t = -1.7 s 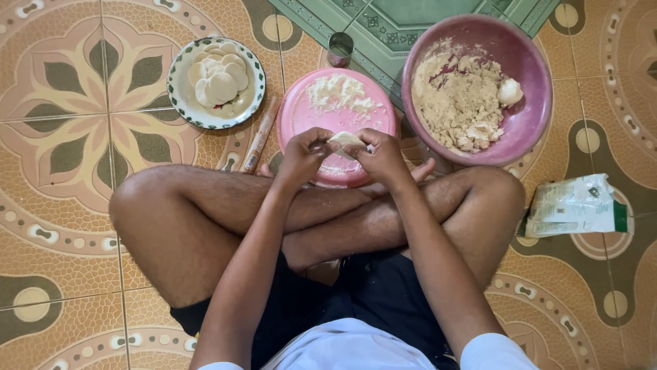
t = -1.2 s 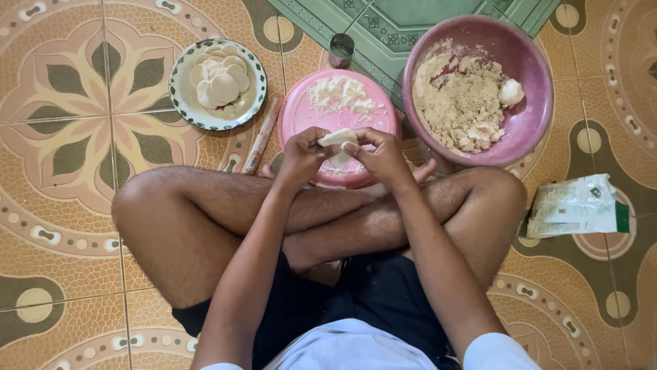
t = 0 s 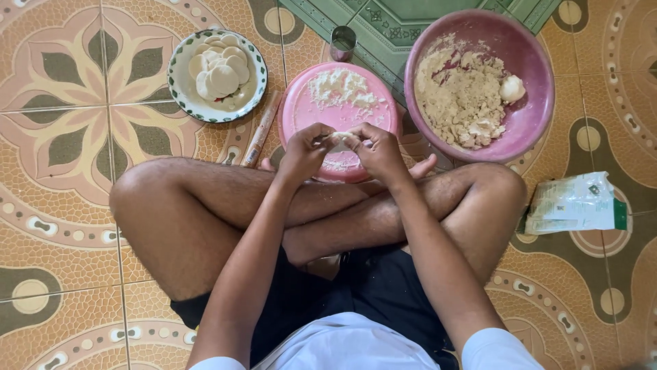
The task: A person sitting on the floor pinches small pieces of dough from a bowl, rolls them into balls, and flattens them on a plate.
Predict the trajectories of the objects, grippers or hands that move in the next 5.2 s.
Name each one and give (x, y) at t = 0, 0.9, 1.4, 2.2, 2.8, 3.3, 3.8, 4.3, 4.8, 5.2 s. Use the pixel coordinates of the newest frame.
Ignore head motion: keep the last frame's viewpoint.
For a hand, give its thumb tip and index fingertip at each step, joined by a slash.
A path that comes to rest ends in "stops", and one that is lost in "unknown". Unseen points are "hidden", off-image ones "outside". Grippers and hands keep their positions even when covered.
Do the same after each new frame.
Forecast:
flat piece of white dough: (342, 139) (343, 137) (345, 138) (349, 140) (337, 136) (333, 158) (346, 154) (333, 128) (297, 104) (303, 100)
left hand: (335, 142)/(336, 134) (339, 141)/(336, 132) (341, 149)/(335, 141) (342, 149)/(339, 135) (288, 109)/(334, 122) (292, 115)/(325, 122) (292, 109)/(346, 125) (286, 101)/(337, 111) (254, 82)/(286, 78) (244, 71)/(300, 78)
right hand: (343, 139)/(343, 139) (346, 142)/(349, 135) (349, 139)/(353, 138) (353, 135)/(356, 128) (356, 124)/(361, 114) (345, 149)/(346, 143) (347, 148)/(352, 136) (392, 94)/(394, 87) (349, 91)/(353, 71) (339, 81)/(345, 73)

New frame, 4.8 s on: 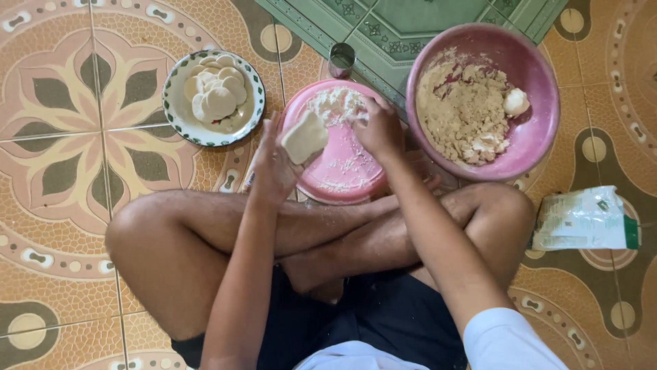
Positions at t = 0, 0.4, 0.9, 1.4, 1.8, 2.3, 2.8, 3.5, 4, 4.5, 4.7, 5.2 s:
flat piece of white dough: (305, 138) (312, 136) (314, 136) (326, 142) (310, 132) (308, 134) (310, 141) (320, 136) (325, 135) (333, 135) (333, 134) (331, 140)
left hand: (262, 120)/(293, 111) (252, 111)/(308, 113) (260, 112)/(314, 113) (261, 119)/(327, 117) (250, 119)/(303, 109) (251, 120)/(299, 111) (251, 117)/(313, 112) (263, 128)/(309, 114) (271, 131)/(305, 158) (284, 133)/(325, 148) (265, 126)/(336, 114) (261, 123)/(340, 114)
right hand: (355, 120)/(358, 100) (343, 108)/(349, 100) (344, 106)/(351, 110) (338, 114)/(347, 113) (362, 107)/(363, 103) (358, 107)/(362, 109) (312, 131)/(322, 132) (302, 157)/(323, 115) (310, 179)/(328, 129) (312, 173)/(330, 122) (326, 173)/(347, 126) (325, 186)/(345, 136)

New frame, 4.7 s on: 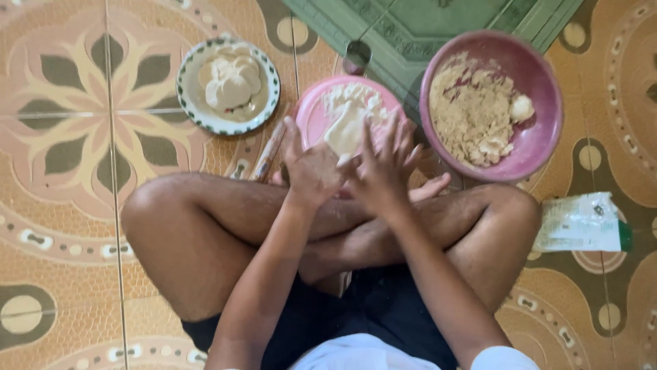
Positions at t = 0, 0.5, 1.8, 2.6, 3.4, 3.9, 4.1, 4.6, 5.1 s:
flat piece of white dough: (346, 129) (346, 135) (361, 155) (376, 137) (329, 144) (333, 141) (335, 140) (344, 143) (339, 142)
left hand: (279, 118)/(350, 110) (277, 114)/(356, 110) (315, 126)/(367, 126) (319, 126)/(351, 121) (284, 111)/(326, 118) (292, 113)/(331, 119) (294, 112)/(334, 117) (299, 117)/(345, 119) (281, 110)/(340, 108)
right hand: (337, 168)/(360, 123) (334, 181)/(357, 133) (368, 147)/(371, 143) (378, 137)/(379, 133) (370, 123)/(377, 105) (372, 107)/(376, 109) (376, 107)/(382, 111) (359, 117)/(366, 118) (342, 134)/(355, 137)

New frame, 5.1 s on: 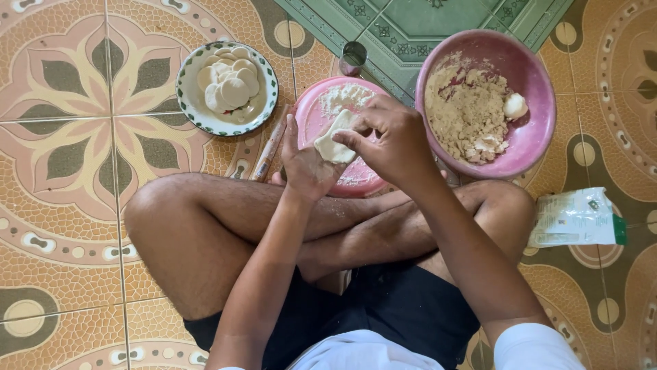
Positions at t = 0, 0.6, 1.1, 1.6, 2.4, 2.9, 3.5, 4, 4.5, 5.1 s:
flat piece of white dough: (335, 141) (338, 137) (344, 142) (339, 139) (343, 139) (346, 138) (343, 141) (348, 144) (346, 146) (351, 155)
left hand: (277, 110)/(335, 108) (270, 112)/(328, 107) (292, 123)/(320, 151) (273, 113)/(341, 110) (284, 123)/(330, 103) (286, 114)/(348, 113) (274, 120)/(339, 119) (282, 123)/(346, 124) (279, 125)/(343, 123) (304, 123)/(339, 124)
right hand: (338, 132)/(351, 135) (340, 145)/(357, 114) (329, 164)/(349, 120) (315, 187)/(333, 134) (320, 185)/(329, 143) (322, 195)/(325, 150) (341, 192)/(349, 146) (335, 184)/(342, 139) (339, 188)/(343, 140) (356, 147)/(365, 138)

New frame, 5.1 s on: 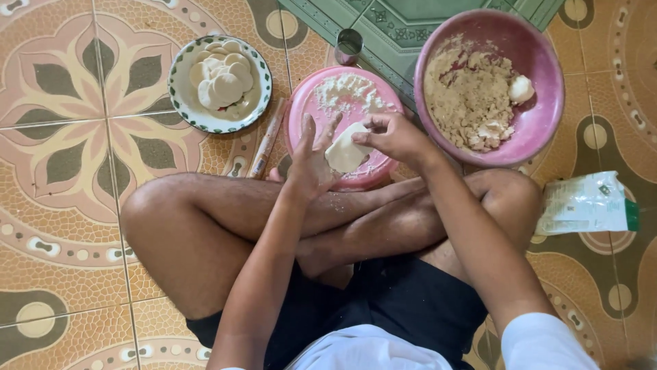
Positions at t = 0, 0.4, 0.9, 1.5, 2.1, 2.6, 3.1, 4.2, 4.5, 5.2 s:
flat piece of white dough: (348, 148) (329, 126) (315, 125) (302, 117) (299, 116) (295, 114) (298, 116) (341, 152) (352, 148) (344, 148)
thin rolling pin: (267, 140) (267, 140) (267, 140) (267, 140) (267, 140) (267, 140) (267, 140) (267, 140) (267, 140) (281, 150)
left hand: (296, 119)/(335, 116) (291, 101)/(330, 107) (290, 115)/(302, 103) (254, 108)/(290, 100) (251, 109)/(285, 100) (245, 110)/(279, 97) (253, 108)/(285, 99) (327, 128)/(339, 139) (348, 141)/(341, 135) (266, 155)/(263, 153)
right hand: (352, 140)/(362, 130) (364, 93)/(360, 93) (360, 109)/(368, 98) (359, 114)/(370, 118) (362, 122)/(369, 131) (325, 172)/(334, 139) (340, 184)/(348, 151) (356, 140)/(360, 139) (373, 134)/(376, 129) (376, 143)/(376, 146)

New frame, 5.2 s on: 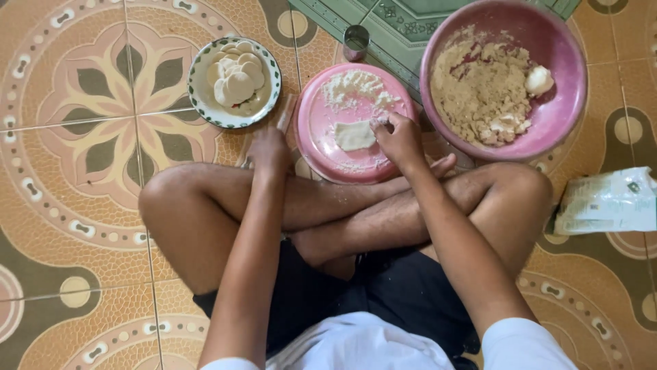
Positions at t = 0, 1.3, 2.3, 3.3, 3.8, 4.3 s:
thin rolling pin: (277, 127) (341, 134) (341, 102) (334, 103) (337, 76) (346, 140)
left hand: (278, 142)/(276, 140) (334, 142)/(339, 123) (336, 106)/(321, 86) (339, 110)/(321, 90) (341, 99)/(326, 80) (327, 155)/(334, 134)
right hand: (377, 124)/(378, 128) (355, 116)/(358, 95) (349, 96)/(364, 69) (344, 106)/(357, 67) (347, 93)/(362, 56) (375, 123)/(378, 92)

